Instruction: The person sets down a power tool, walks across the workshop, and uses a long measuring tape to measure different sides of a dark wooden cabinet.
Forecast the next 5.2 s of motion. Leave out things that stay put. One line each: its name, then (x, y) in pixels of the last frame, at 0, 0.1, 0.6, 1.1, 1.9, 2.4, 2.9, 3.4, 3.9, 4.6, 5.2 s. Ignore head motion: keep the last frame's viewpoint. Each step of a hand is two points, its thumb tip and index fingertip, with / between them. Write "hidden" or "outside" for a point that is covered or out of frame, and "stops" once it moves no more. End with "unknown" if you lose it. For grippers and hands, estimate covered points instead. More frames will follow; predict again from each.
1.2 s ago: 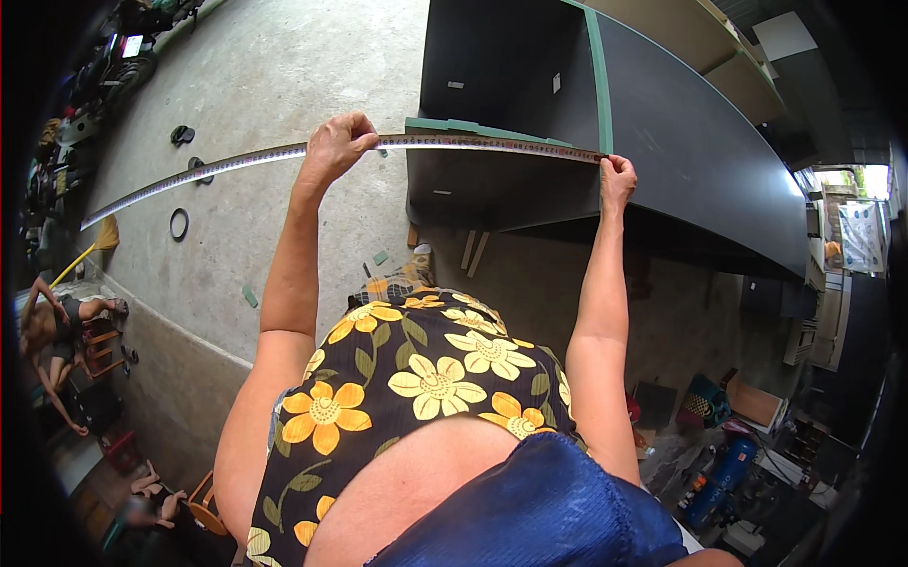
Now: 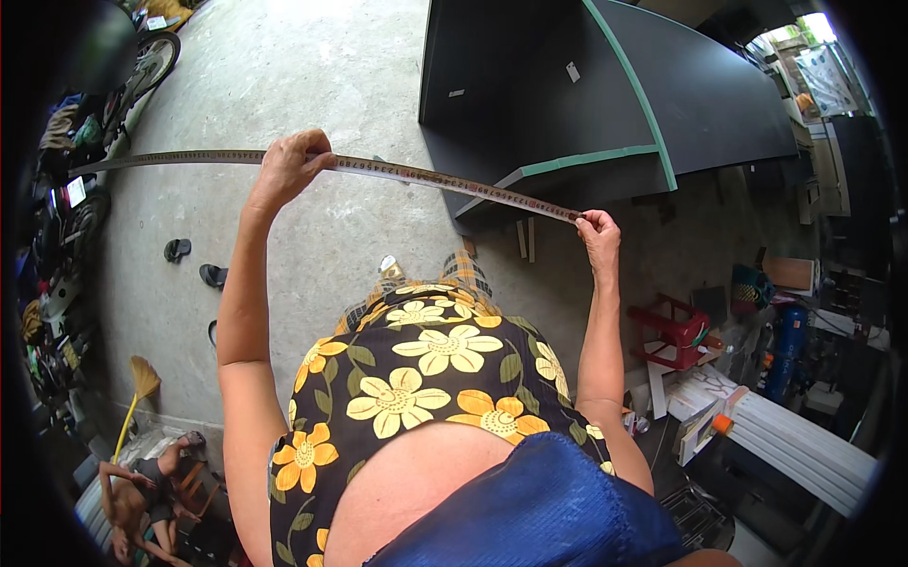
long metal measuring tape: (340, 163) (336, 148) (414, 36) (461, 4) (474, 16) stops
left hand: (332, 158)/(323, 157) (328, 141)/(320, 139) (409, 28)/(403, 27) (461, 1)/outside outside stops
right hand: (579, 218)/(582, 216) (576, 221)/(580, 219) (590, 216)/(592, 217) (575, 204)/(578, 207) (537, 186)/(542, 197) (551, 199)/(556, 210) (553, 210)/(557, 220) (554, 215)/(558, 226) (552, 206)/(555, 216) (558, 214)/(560, 223) (561, 207)/(566, 216)

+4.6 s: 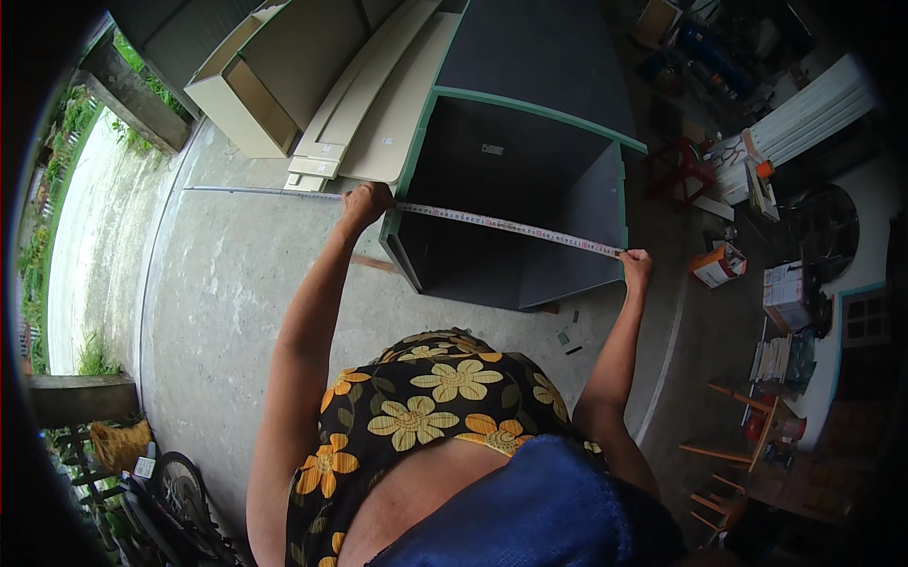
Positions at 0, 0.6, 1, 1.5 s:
long metal measuring tape: (406, 207) (400, 205) (356, 272) (237, 342)
left hand: (392, 203)/(385, 201) (385, 198)/(383, 198) (337, 276)/(335, 278) (229, 378)/(230, 379)
right hand: (620, 251)/(625, 252) (618, 246)/(623, 245) (614, 227)/(618, 226) (331, 181)/(334, 174)

